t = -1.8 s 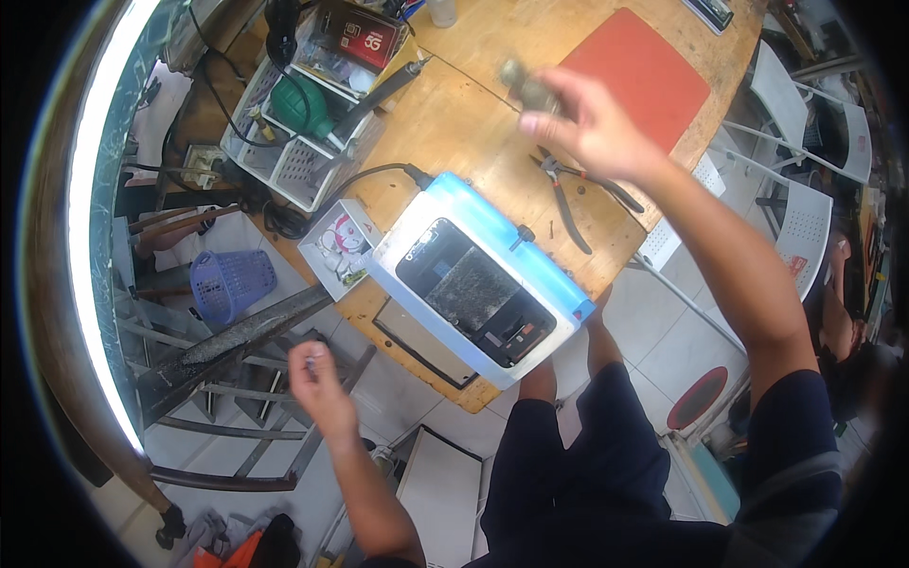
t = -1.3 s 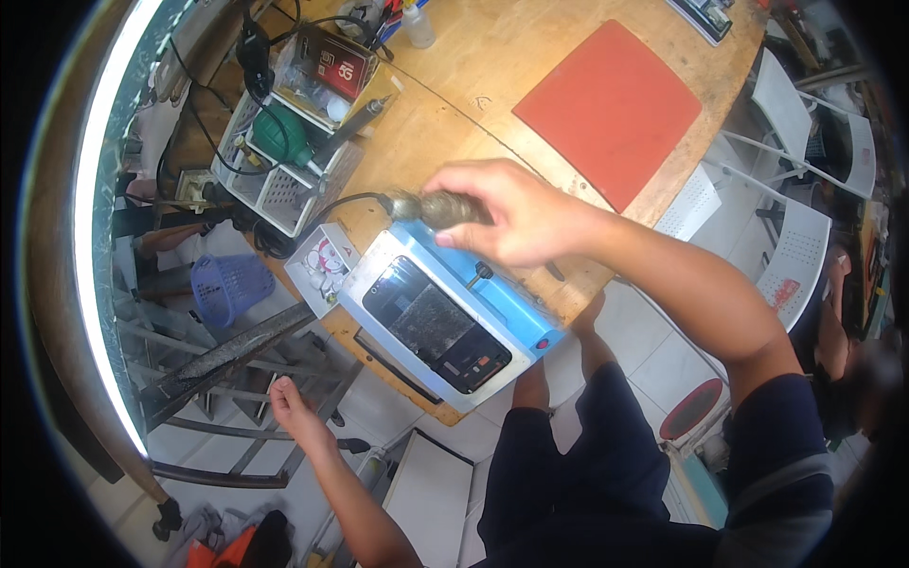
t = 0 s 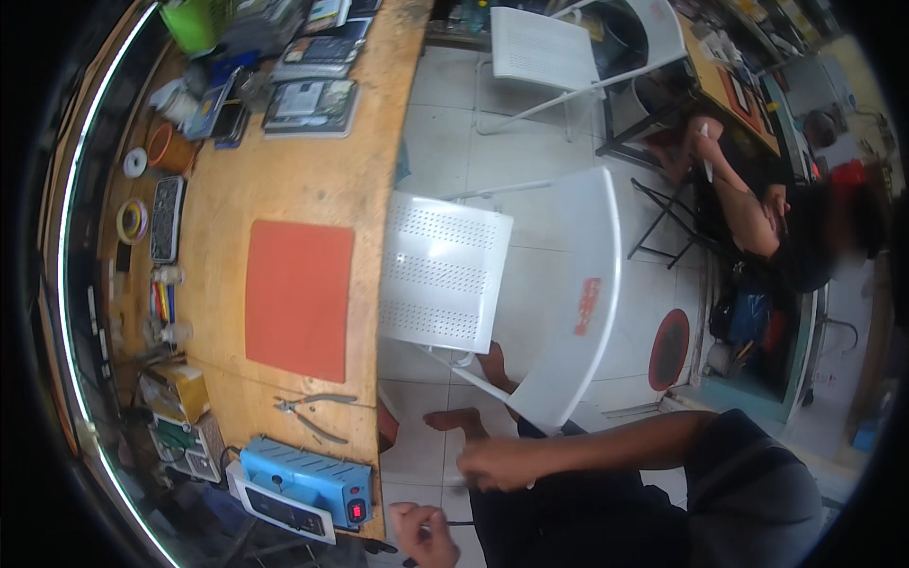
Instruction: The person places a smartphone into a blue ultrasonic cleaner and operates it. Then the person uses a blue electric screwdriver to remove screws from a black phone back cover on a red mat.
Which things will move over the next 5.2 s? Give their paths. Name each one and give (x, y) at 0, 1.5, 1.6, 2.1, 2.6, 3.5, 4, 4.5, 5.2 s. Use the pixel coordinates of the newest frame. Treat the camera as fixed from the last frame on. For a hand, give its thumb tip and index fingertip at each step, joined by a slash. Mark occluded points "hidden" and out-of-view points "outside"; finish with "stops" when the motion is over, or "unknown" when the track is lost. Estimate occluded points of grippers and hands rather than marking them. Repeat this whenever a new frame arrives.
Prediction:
small brownish solvent bottle: hidden (337, 529) (312, 479) (305, 487) (304, 491) (231, 377) (232, 383) (247, 348) (252, 427)
small blue and white wire spool: hidden (382, 544) (376, 546) (381, 537) (382, 533) (378, 551) (302, 541) (285, 534) (313, 558)
left hand: (437, 509)/(431, 507) (376, 541)/(367, 534) (371, 544)/(360, 538) (378, 537)/(366, 533) (379, 534)/(367, 529) (369, 553)/(363, 545) (295, 541)/(300, 536) (280, 523)/(287, 524) (302, 547)/(310, 546)
right hand: (472, 492)/(449, 477) (355, 525)/(325, 520) (328, 497)/(305, 483) (314, 491)/(293, 488) (316, 495)/(295, 491) (249, 407)/(232, 383) (238, 404)/(227, 382) (252, 369)/(245, 348) (260, 443)/(243, 427)

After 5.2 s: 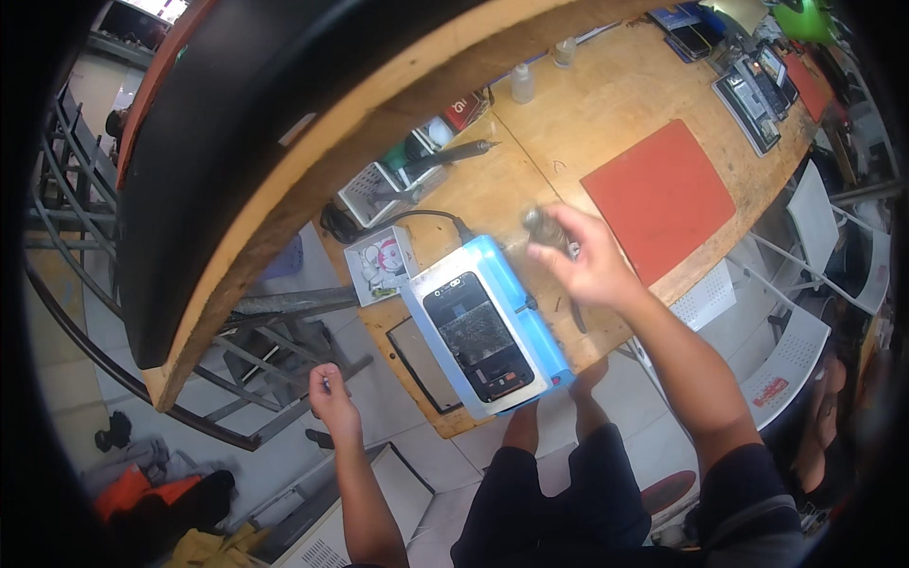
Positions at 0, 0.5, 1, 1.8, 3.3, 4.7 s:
small brownish solvent bottle: (547, 231) (604, 94) (568, 226) (595, 78) (610, 97) (579, 118)
small blue and white wire spool: (325, 385) (419, 371) (303, 353) (403, 354) (393, 346) (357, 357)
left hand: (330, 365)/(337, 372) (432, 355)/(431, 360) (308, 338)/(314, 344) (419, 338)/(418, 341) (410, 330)/(412, 332) (369, 339)/(373, 340)
right hand: (532, 251)/(529, 220) (582, 108)/(587, 94) (531, 255)/(535, 230) (572, 95)/(577, 80) (587, 113)/(594, 100) (557, 133)/(565, 113)

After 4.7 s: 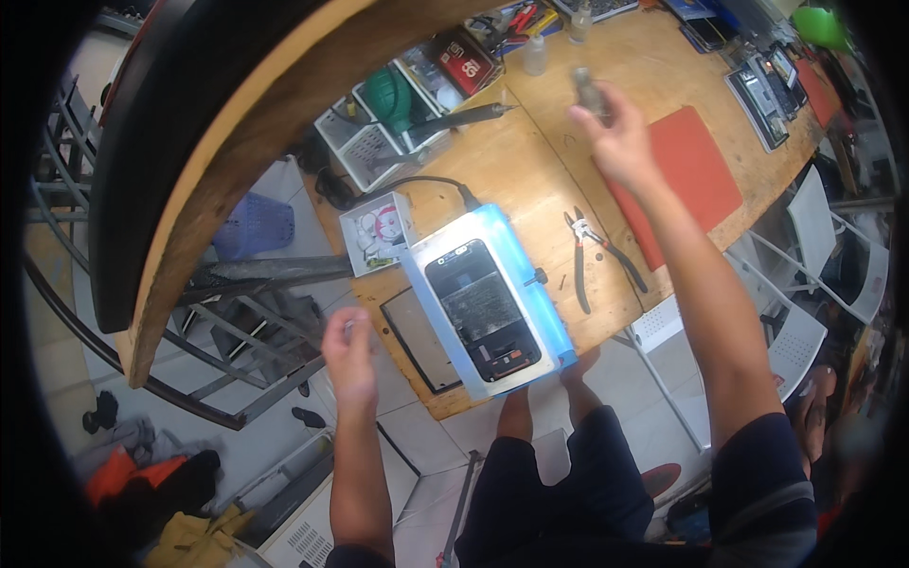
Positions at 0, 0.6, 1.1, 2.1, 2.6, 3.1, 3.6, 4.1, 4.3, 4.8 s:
small brownish solvent bottle: (589, 97) (602, 105) (574, 261) (375, 235) stops
small blue and white wire spool: (349, 331) (343, 244) (332, 342) hidden hidden hidden hidden hidden hidden hidden
black phone display panel: (481, 310) (481, 310) (481, 310) (476, 311) (478, 304) (473, 308) (429, 406) (377, 383) (385, 391) (390, 393)
left hand: (363, 312)/(366, 314) (351, 216)/(357, 220) (353, 320)/(354, 321) (408, 366)/(398, 342) (412, 364)/(405, 343) (423, 370)/(419, 351) (434, 418)/(411, 365) (334, 364)/(387, 327) (347, 369)/(413, 341) (351, 376)/(419, 347)
right hand: (569, 107)/(579, 88) (578, 117)/(588, 102) (538, 294)/(549, 237) (484, 388)/(532, 331) (483, 381)/(535, 327) (476, 382)/(527, 332) (464, 454)/(474, 410) (561, 364)/(576, 343) (567, 359)/(574, 348) (545, 364)/(551, 362)

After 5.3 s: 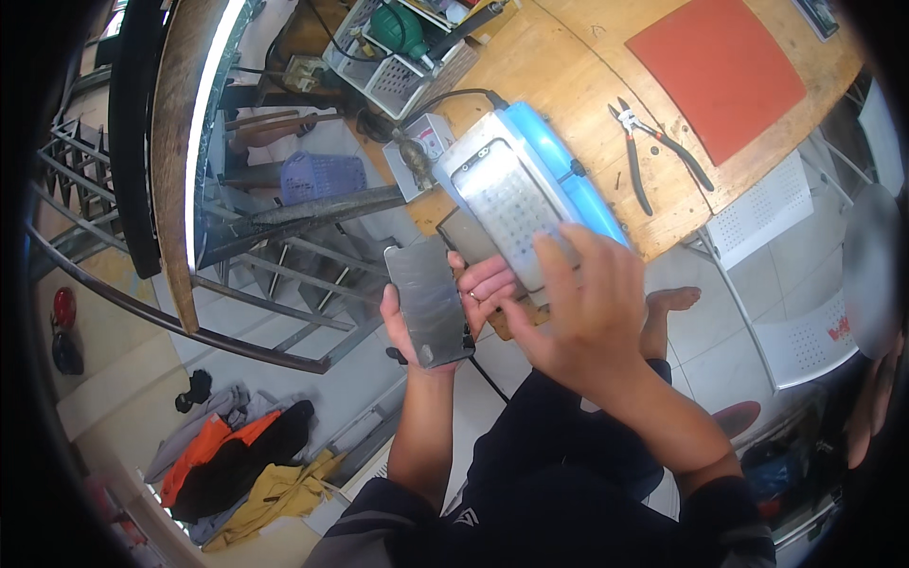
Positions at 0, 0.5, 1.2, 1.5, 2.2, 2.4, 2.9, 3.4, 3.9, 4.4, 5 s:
black phone display panel: (429, 302) (414, 301) (410, 295) (376, 288) hidden hidden hidden hidden (891, 246) hidden hidden
clear phone glass with black border: (508, 210) hidden hidden hidden (814, 472) (792, 474) hidden hidden (834, 119) hidden hidden
left hand: (380, 284)/(459, 259) (370, 283)/(443, 258) (371, 272)/(440, 255) (328, 254)/(396, 239) unknown
right hand: (541, 290)/(551, 240) (677, 329)/(670, 316) (602, 348)/(600, 331) (661, 393)/(669, 382) (800, 488)/(799, 489) (788, 487)/(785, 484) unknown

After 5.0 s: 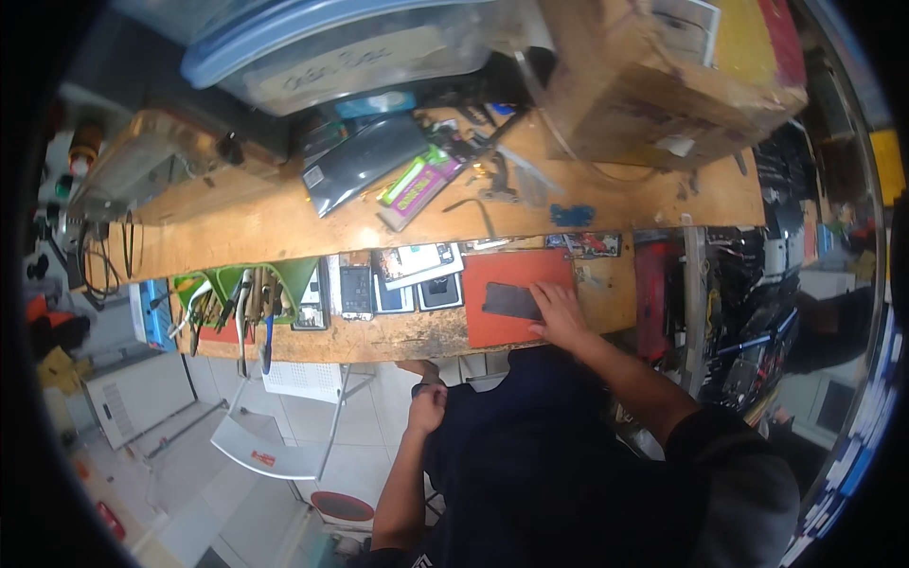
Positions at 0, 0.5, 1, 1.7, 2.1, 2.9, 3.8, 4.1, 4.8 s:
left hand: (452, 394)/(448, 387) (490, 456)/(492, 452) (506, 394)/(505, 393) (507, 338)/(503, 329) (501, 328)/(495, 328) (413, 356)/(410, 350) (376, 524)/(367, 525) unknown
right hand: (535, 324)/(536, 288) (565, 431)/(568, 430) (523, 391)/(522, 383) (507, 335)/(502, 330) (540, 299)/(536, 294) (600, 365)/(605, 360) (497, 346)/(487, 337) (489, 345)/(485, 339) (515, 332)/(509, 321)

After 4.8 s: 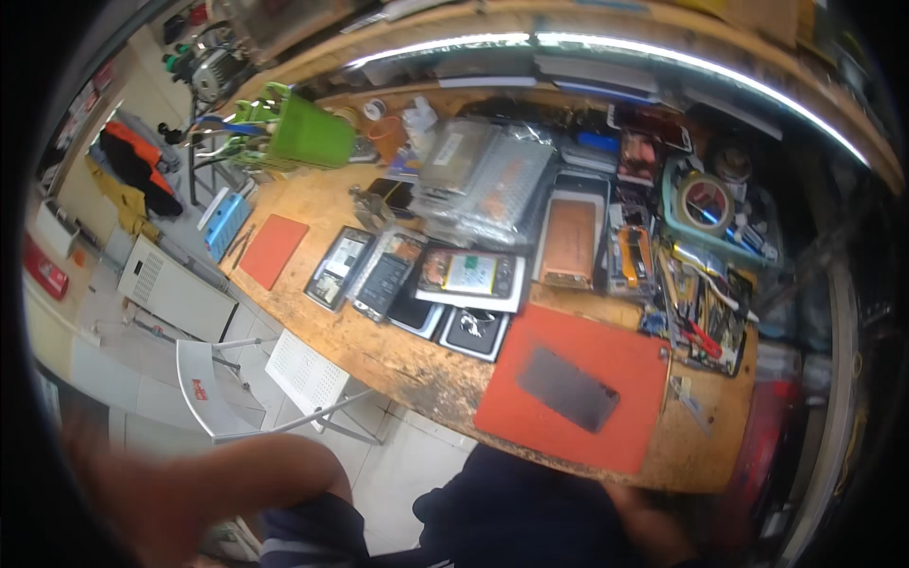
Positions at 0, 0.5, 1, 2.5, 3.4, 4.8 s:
black phone display panel: (568, 389) (568, 389) (568, 389) (585, 403) (551, 415) (549, 411)
blue electric rotary screwdriver: hidden hidden (355, 239) (630, 431) (620, 441) (566, 473)
left hand: (126, 399)/(143, 376) (420, 222)/(414, 219) (338, 313)/(348, 321) (573, 431)/(538, 385) (523, 395)/(528, 386) (522, 372)/(519, 369)
right hand: (551, 463)/(551, 448) (577, 468)/(582, 446) (563, 525)/(554, 493) (609, 413)/(648, 390) (583, 415)/(614, 395) (549, 469)/(573, 435)

